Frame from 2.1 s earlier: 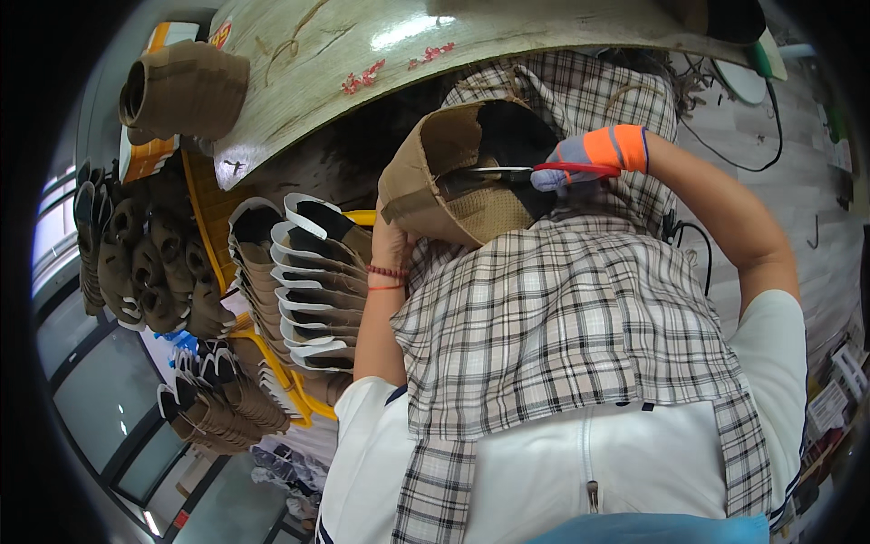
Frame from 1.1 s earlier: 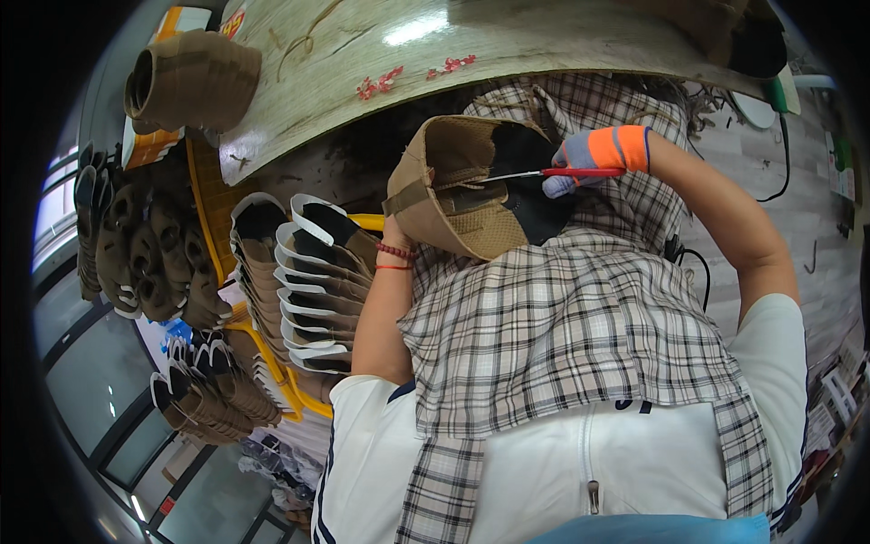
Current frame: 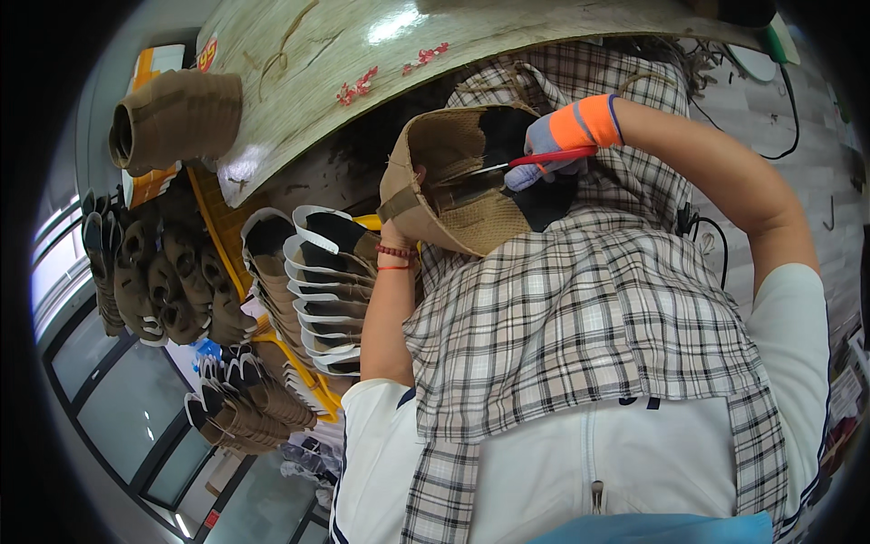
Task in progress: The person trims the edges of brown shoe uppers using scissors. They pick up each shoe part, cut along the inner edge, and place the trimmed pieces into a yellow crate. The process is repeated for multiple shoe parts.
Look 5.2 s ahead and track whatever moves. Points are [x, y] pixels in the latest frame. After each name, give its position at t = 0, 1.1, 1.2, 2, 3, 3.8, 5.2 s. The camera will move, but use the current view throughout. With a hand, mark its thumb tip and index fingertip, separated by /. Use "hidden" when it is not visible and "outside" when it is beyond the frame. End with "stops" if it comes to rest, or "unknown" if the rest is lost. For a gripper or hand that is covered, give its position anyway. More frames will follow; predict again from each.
red-handled scissors: [514, 163] [508, 171] [517, 166] [554, 178] [589, 152] [596, 169] hidden
single brown shoe upper: [465, 180] [463, 175] [465, 172] [470, 171] [96, 123] [132, 126] [157, 136]
stack of nested brown shoe uppers: [179, 120] [179, 120] [179, 120] [179, 120] [179, 120] [145, 125] [180, 126]
right hand: [519, 175]/[558, 178] [510, 200]/[549, 171] [519, 195]/[556, 166] [556, 209]/[577, 175] [578, 181]/[585, 143] [580, 194]/[591, 159] unknown

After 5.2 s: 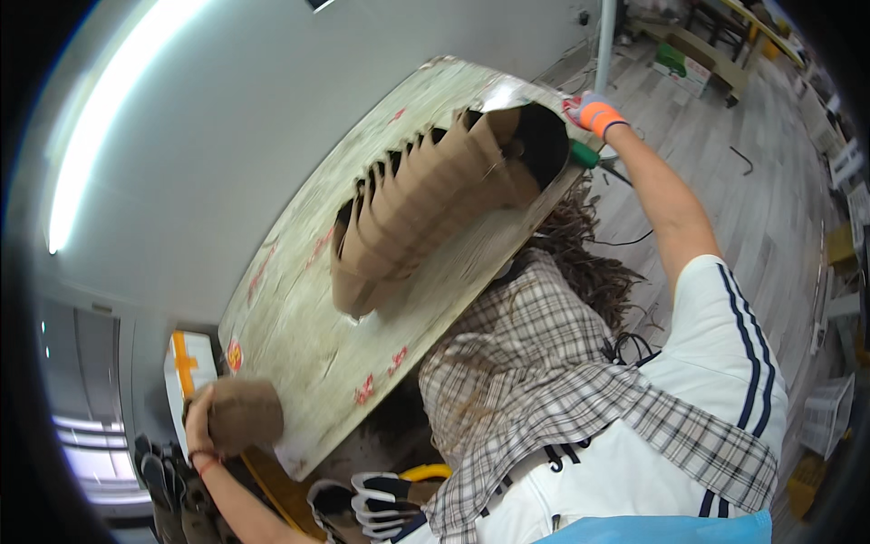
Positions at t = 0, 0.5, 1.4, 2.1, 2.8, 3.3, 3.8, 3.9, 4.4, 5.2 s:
red-handled scissors: [571, 107] [553, 108] [578, 116] stops
single brown shoe upper: [224, 415] [205, 449] [250, 486] [291, 436] [286, 452] [286, 452] hidden hidden hidden [287, 454]
stack of nested brown shoe uppers: [247, 413] [222, 428] [234, 434] [282, 366] [275, 369] [275, 369] [275, 369] [275, 369] [275, 369] [260, 405]
stack of nested brown shoe uppers: [435, 197] [435, 197] [435, 197] [435, 197] [423, 195] [384, 216] [390, 231] [383, 239] [389, 232] [382, 248]
left hand: [209, 389]/[214, 385] [221, 459]/[227, 457] [284, 503]/[264, 485] [295, 455]/[283, 433] [364, 299]/[336, 303] [331, 312]/[289, 323] [261, 278]/[246, 270] [278, 269]/[266, 262] [239, 270]/[239, 271] [264, 473]/[278, 468]
right hand: [570, 108]/[586, 106] [552, 122]/[562, 109] [271, 377]/[276, 382] [294, 329]/[300, 311] [475, 151]/[498, 161] [440, 173]/[439, 172] [426, 208]/[421, 197] [430, 209]/[423, 197] [434, 210]/[427, 198] [455, 209]/[447, 200]

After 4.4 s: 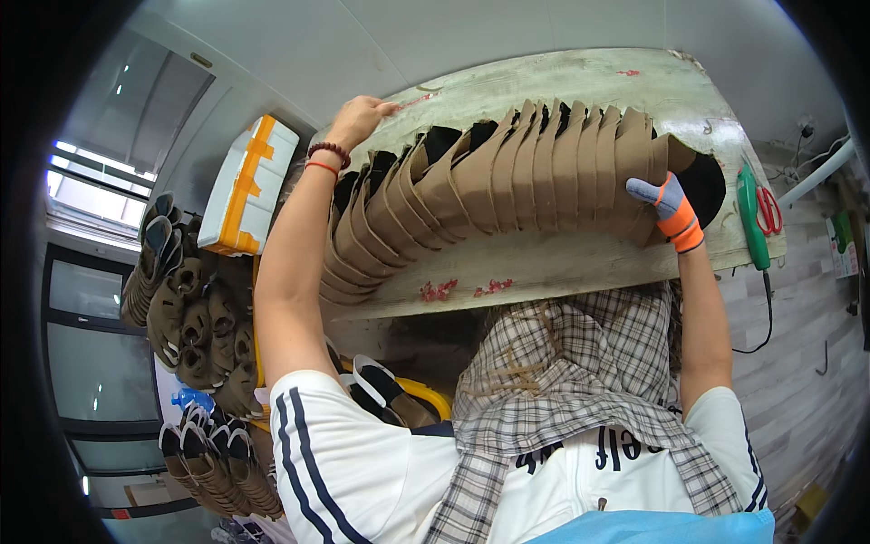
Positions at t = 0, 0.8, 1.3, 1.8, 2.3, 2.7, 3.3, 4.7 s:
single brown shoe upper: hidden [313, 294] [318, 241] [326, 233] [318, 301] hidden hidden [806, 224]
stack of nested brown shoe uppers: [381, 215] [347, 245] [356, 208] [378, 200] [447, 200] [500, 173] [724, 227] [827, 311]
stack of nested brown shoe uppers: [568, 171] [560, 183] [562, 177] [586, 182] [616, 213] [619, 224] [701, 289] [743, 421]
left hand: [396, 104]/[394, 105] [282, 301]/[299, 303] [288, 230]/[309, 223] [305, 217]/[330, 199] [313, 281]/[335, 265] [356, 226]/[375, 231] [445, 91]/[458, 125] [796, 209]/[782, 232]
right hand: [630, 187]/[625, 172] [644, 201]/[638, 186] [649, 192]/[636, 169] [671, 168]/[648, 158] [699, 211]/[674, 198] [669, 207]/[642, 200] [743, 284]/[726, 272] [726, 468]/[729, 450]

